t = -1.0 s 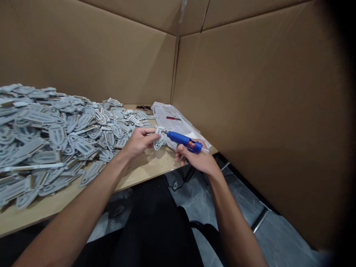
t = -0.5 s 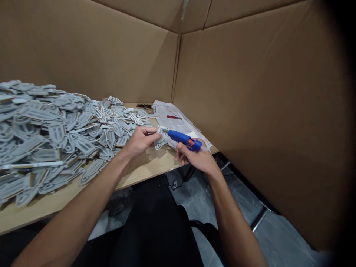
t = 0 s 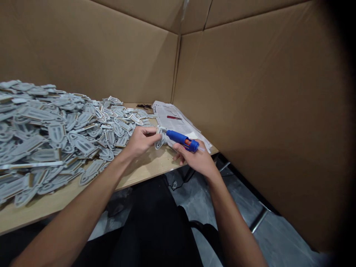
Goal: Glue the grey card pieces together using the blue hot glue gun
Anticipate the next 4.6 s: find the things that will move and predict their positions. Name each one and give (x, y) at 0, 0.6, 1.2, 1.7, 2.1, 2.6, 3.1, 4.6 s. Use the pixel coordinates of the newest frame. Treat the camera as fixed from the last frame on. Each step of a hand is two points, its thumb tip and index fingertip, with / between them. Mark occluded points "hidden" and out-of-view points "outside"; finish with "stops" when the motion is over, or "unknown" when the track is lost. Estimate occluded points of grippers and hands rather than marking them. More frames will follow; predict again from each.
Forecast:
blue hot glue gun: (182, 139) (181, 140) (177, 145) (170, 145) (192, 132) stops
grey pointed card piece: (161, 138) (160, 138) (160, 138) (156, 137) (159, 152) (159, 152) (160, 168) (167, 172)
left hand: (162, 136)/(154, 144) (161, 137)/(153, 143) (161, 137)/(154, 145) (160, 133)/(154, 139) (165, 151)/(166, 154) (165, 153)/(166, 155) (168, 168)/(164, 174) (170, 172)/(160, 177)
right hand: (171, 145)/(177, 152) (170, 146)/(175, 151) (166, 149)/(177, 155) (171, 148)/(174, 149) (182, 132)/(175, 140) (185, 133)/(182, 153) (191, 131)/(179, 147) (185, 130)/(181, 148)

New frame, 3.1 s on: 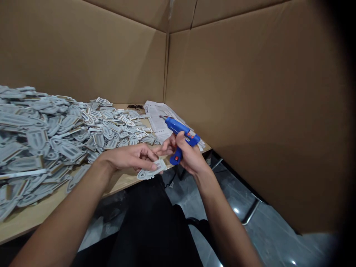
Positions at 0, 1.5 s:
grey pointed card piece: (152, 170) (159, 173)

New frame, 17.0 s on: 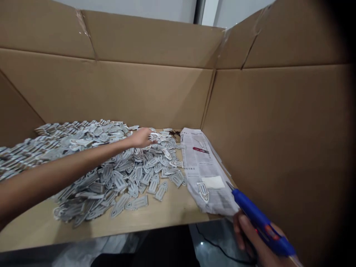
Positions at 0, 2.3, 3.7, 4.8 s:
blue hot glue gun: hidden (244, 247) (204, 198) (202, 206)
grey pointed card piece: hidden (187, 195) (188, 193) (178, 183)
left hand: (157, 143)/(151, 143) (193, 206)/(198, 196) (191, 208)/(195, 195) (183, 183)/(182, 183)

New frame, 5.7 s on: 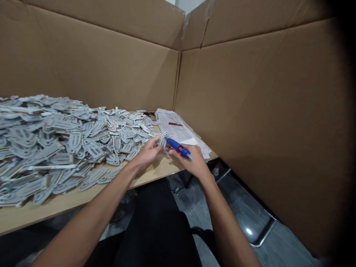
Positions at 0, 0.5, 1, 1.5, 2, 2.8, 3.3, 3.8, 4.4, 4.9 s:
blue hot glue gun: (178, 148) (179, 147) (178, 146) (174, 151) (188, 140) (198, 136) (190, 138) (187, 141) (202, 136) (193, 138)
grey pointed card piece: (162, 141) (163, 141) (163, 141) (162, 142) (167, 142) (171, 152) (167, 143) (169, 145) stops
left hand: (166, 149)/(173, 139) (167, 149)/(174, 140) (165, 149)/(173, 139) (167, 145)/(170, 145) (170, 145)/(167, 144) (173, 152)/(172, 153) (170, 145)/(165, 146) (173, 147)/(165, 148) (174, 151)/(167, 151) (170, 147)/(166, 149)
right hand: (169, 150)/(173, 154) (169, 150)/(173, 152) (169, 151)/(172, 152) (170, 156)/(174, 157) (180, 141)/(183, 148) (189, 133)/(180, 142) (180, 136)/(176, 146) (171, 146)/(179, 152) (188, 138)/(192, 141) (179, 142)/(184, 146)

